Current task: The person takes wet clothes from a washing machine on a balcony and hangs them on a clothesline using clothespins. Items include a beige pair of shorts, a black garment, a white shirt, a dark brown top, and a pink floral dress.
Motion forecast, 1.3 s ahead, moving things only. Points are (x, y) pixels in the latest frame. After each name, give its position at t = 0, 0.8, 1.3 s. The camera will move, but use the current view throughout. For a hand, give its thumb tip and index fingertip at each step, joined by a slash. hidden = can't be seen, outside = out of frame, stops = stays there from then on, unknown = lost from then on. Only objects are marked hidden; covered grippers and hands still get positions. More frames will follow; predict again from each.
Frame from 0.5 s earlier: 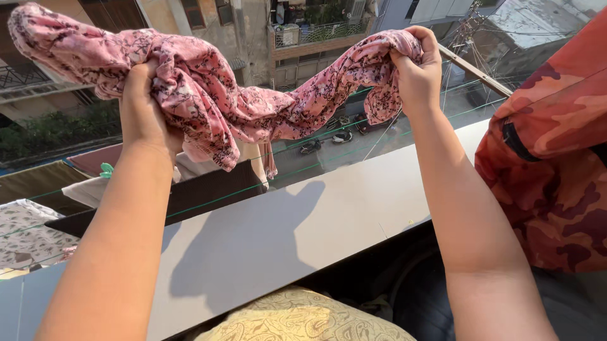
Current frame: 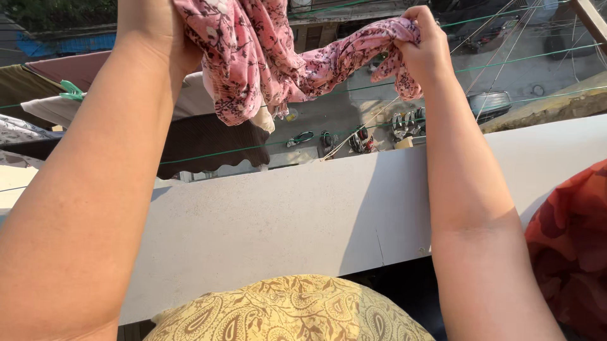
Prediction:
pink floral garment: (289, 66) (339, 100) (316, 66)
left hand: outside (355, 85)/(357, 65) (224, 55)/(230, 16)
right hand: (396, 39)/(407, 17) (364, 102)/(349, 70) outside

